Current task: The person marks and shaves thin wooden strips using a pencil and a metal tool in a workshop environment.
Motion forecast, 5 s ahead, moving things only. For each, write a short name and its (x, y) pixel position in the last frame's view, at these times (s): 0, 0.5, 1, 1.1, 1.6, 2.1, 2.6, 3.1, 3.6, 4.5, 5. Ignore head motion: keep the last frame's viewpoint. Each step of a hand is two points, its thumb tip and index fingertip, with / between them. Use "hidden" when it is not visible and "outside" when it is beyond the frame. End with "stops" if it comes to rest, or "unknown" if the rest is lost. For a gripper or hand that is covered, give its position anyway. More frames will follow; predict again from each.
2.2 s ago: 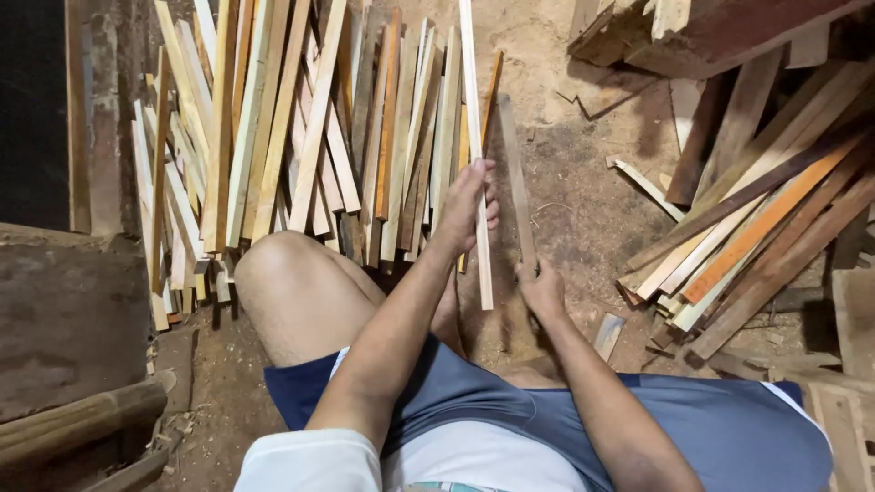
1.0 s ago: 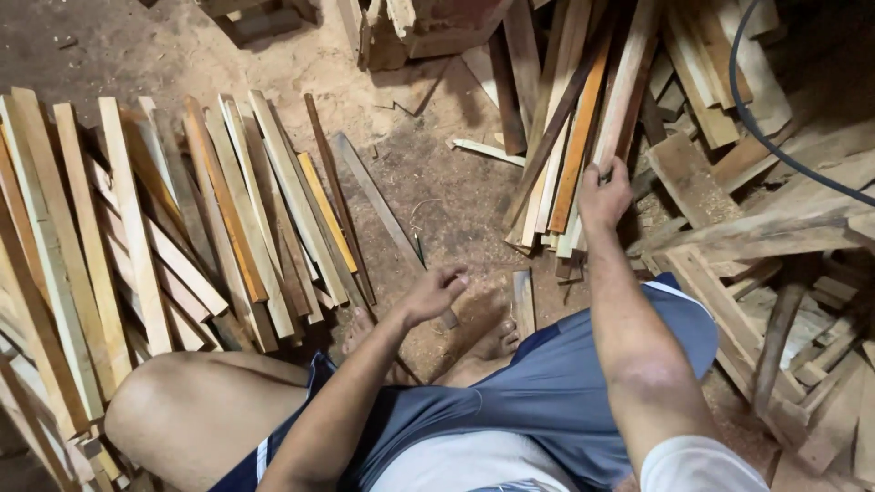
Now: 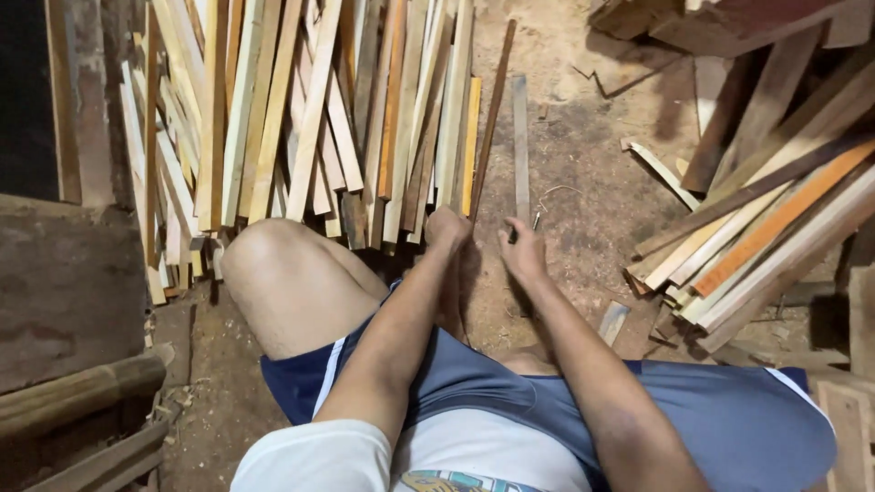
flat metal ruler: (522, 189) (522, 189) (522, 189) (522, 189) (522, 189) (544, 146) (458, 93) (462, 119) (544, 158) (563, 185) (515, 137)
dark green pencil: (511, 235) (492, 238) hidden hidden hidden hidden (550, 237) (556, 252) (600, 118) (631, 73) (584, 197)
pale yellow wooden strip: (457, 107) (468, 108) (497, 109) (500, 108) (473, 124) (457, 120) (464, 99) (470, 118) (555, 150) (574, 182) (528, 135)
left hand: (461, 218)/(454, 220) (445, 207)/(444, 209) (496, 193)/(501, 187) (491, 165)/(480, 166) (502, 182)/(488, 169) (492, 183)/(489, 159) (534, 214)/(529, 185) (525, 207)/(520, 175) (563, 276)/(576, 248) (568, 291)/(587, 265) (567, 251)/(583, 222)
right hand: (499, 235)/(503, 222) (479, 236)/(485, 227) (515, 178)/(520, 176) (513, 194)/(517, 187) (545, 242)/(540, 261) (522, 234)/(547, 221) (525, 241)/(539, 216) (537, 255)/(548, 235) (606, 100)/(588, 80) (632, 42)/(608, 32) (574, 176)/(559, 175)

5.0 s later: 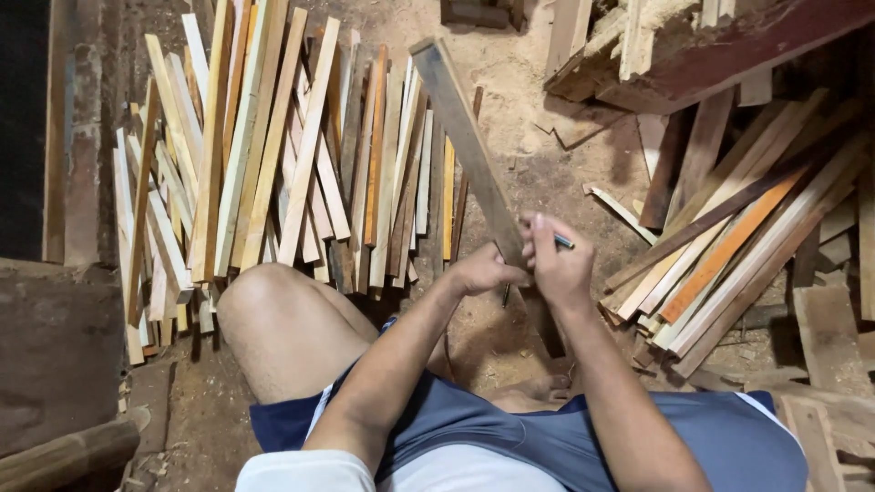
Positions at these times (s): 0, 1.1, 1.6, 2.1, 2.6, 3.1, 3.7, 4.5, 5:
flat metal ruler: (485, 184) (457, 155) (407, 146) (415, 157) (576, 155) (526, 197) (506, 218) stops
dark green pencil: (551, 235) (543, 221) (561, 246) (590, 265) (593, 263) (570, 286) (544, 312) (528, 284) (519, 267)
pale yellow wooden strip: (496, 182) (469, 150) (421, 137) (427, 150) (471, 196) (475, 188) (605, 221) (717, 271) (717, 271)
left hand: (542, 286)/(553, 258) (534, 265)/(535, 236) (501, 223)/(491, 189) (498, 219)/(487, 187) (498, 215)/(493, 199) (500, 225)/(489, 205) (572, 283)/(574, 266) (585, 322)/(590, 306) (440, 226)/(437, 222)
right hand: (540, 217)/(527, 216) (527, 200)/(514, 210) (545, 236)/(536, 235) (554, 271)/(575, 242) (565, 257)/(581, 237) (514, 279)/(534, 262) (534, 301)/(535, 290) (724, 265)/(775, 262) (508, 266)/(509, 249)

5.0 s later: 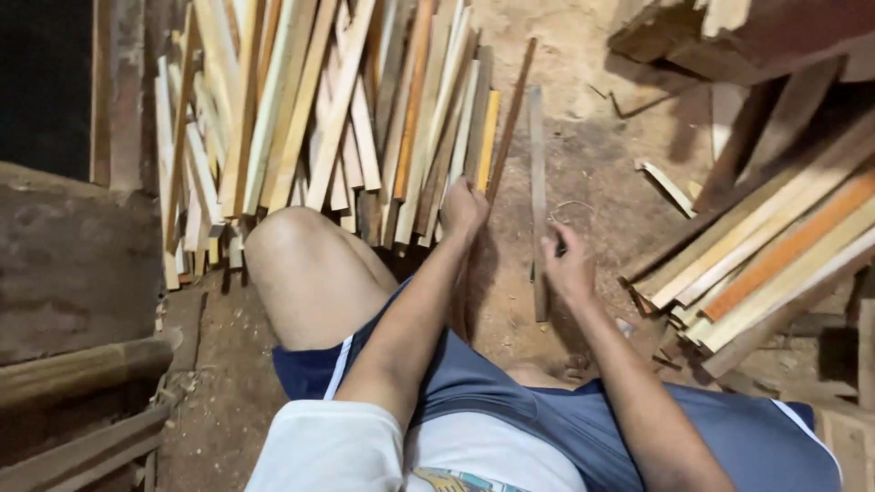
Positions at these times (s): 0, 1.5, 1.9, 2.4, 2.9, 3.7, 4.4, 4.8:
flat metal ruler: (539, 205) (539, 205) (539, 205) (545, 193) (536, 111) (516, 114) (461, 127) (466, 129)
dark green pencil: (559, 245) hidden hidden hidden (589, 225) (572, 241) (567, 251) (567, 255)
orange and pink wooden strip: (413, 96) (524, 97) (476, 118) (473, 127) (468, 125) (468, 118) (472, 120) (475, 124)
left hand: (479, 192)/(476, 188) (540, 213)/(539, 190) (502, 168)/(502, 143) (497, 189)/(500, 158) (515, 197)/(520, 163) (534, 211)/(532, 190) (540, 225)/(539, 196) (536, 215)/(534, 189)
right hand: (548, 242)/(551, 224) (547, 202)/(544, 193) (539, 234)/(540, 232) (537, 263)/(556, 262) (559, 227)/(580, 199) (545, 242)/(568, 219) (546, 253)/(560, 236) (548, 256)/(563, 238)

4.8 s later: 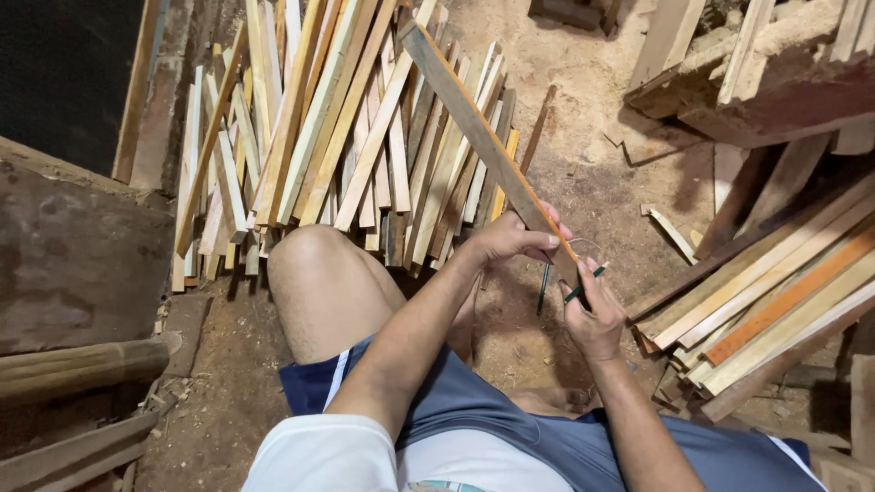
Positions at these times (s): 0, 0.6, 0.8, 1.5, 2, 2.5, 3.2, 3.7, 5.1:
flat metal ruler: (491, 154) (591, 227) (574, 216) (590, 231) (592, 237) (548, 184) (541, 138) (504, 124) (522, 134)
dark green pencil: (584, 283) (639, 148) (617, 183) (650, 143) (665, 142) (609, 251) (631, 255) (623, 252) (617, 279)
orange and pink wooden strip: (502, 150) (590, 222) (577, 211) (594, 229) (600, 235) (561, 181) (565, 133) (538, 118) (549, 141)
left hand: (556, 242)/(555, 217) (581, 325)/(585, 318) (578, 320)/(583, 310) (584, 330)/(594, 317) (584, 338)/(591, 327) (577, 291)/(582, 282) (594, 273)/(606, 238) (590, 237)/(589, 211) (590, 221)/(583, 205)
right hand: (564, 283)/(581, 266) (641, 129)/(624, 112) (604, 161)/(587, 155) (651, 123)/(631, 108) (672, 122)/(649, 109) (601, 233)/(587, 228) (619, 238)/(606, 233) (611, 239)/(602, 233) (583, 278)/(603, 256)

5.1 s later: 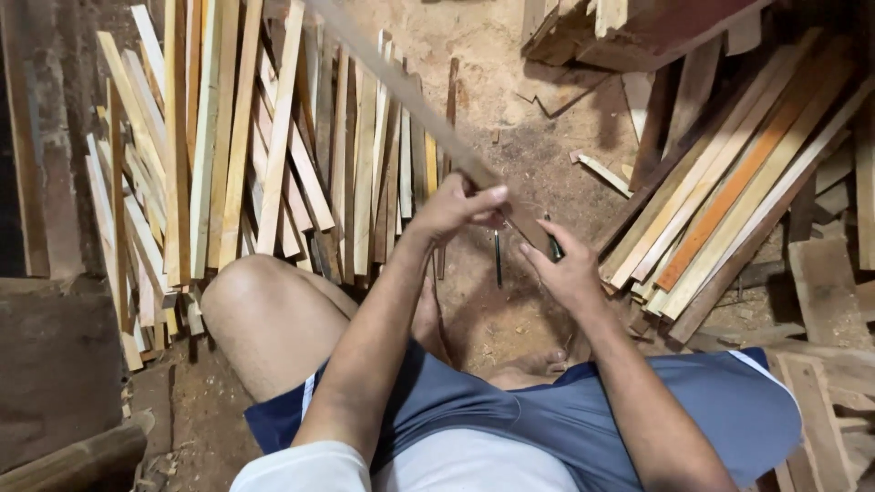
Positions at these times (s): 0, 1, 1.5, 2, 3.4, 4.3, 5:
flat metal ruler: (431, 123) (485, 195) (485, 195) (485, 195) (485, 195) (491, 155) (416, 124)
dark green pencil: (552, 242) (524, 288) (734, 235) (749, 233) (493, 249) (513, 243) (511, 246)
orange and pink wooden strip: (436, 128) (584, 174) outside (704, 218) stops
cream wooden strip: (381, 130) (381, 130) (381, 130) (381, 130) (386, 119) (430, 140) (416, 128)
left hand: (509, 193)/(501, 179) (539, 251)/(549, 224) (664, 331)/(669, 295) (556, 275)/(557, 258) (392, 156)/(380, 151) (441, 174)/(438, 160) (484, 222)/(481, 199)
right hand: (521, 250)/(534, 223) (506, 273)/(508, 265) (725, 222)/(747, 221) (732, 223)/(763, 218) (481, 249)/(481, 242) (486, 240)/(500, 236) (489, 256)/(495, 228)

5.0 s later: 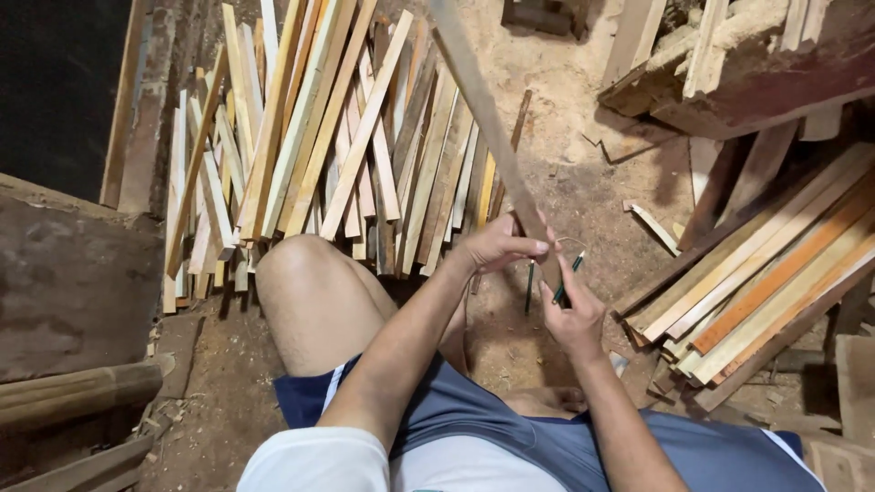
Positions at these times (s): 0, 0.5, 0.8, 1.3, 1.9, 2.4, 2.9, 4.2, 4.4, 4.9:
flat metal ruler: (495, 141) (484, 151) (485, 147) (582, 246) (576, 221) (564, 203) (528, 142) (529, 144) (495, 121) (557, 161)
dark green pencil: (569, 277) (569, 290) (579, 282) (655, 151) (658, 238) (626, 222) (620, 249) (628, 261) (650, 299) (598, 303)
cream wooden strip: (500, 145) (492, 149) (496, 143) (604, 241) (603, 220) (592, 201) (569, 140) (577, 144) (554, 121) (583, 169)
left hand: (550, 249)/(551, 225) (543, 239)/(542, 211) (544, 241)/(545, 214) (587, 343)/(603, 321) (595, 318)/(615, 293) (592, 310)/(613, 284) (594, 270)/(604, 232) (596, 256)/(603, 224) (567, 201)/(564, 171) (598, 222)/(586, 206)
right hand: (543, 282)/(557, 256) (548, 294)/(561, 272) (551, 287)/(574, 263) (661, 147)/(652, 127) (651, 215)/(632, 204) (619, 200)/(602, 200) (610, 235)/(599, 226) (618, 250)/(608, 246) (640, 291)/(637, 289) (567, 297)/(589, 278)

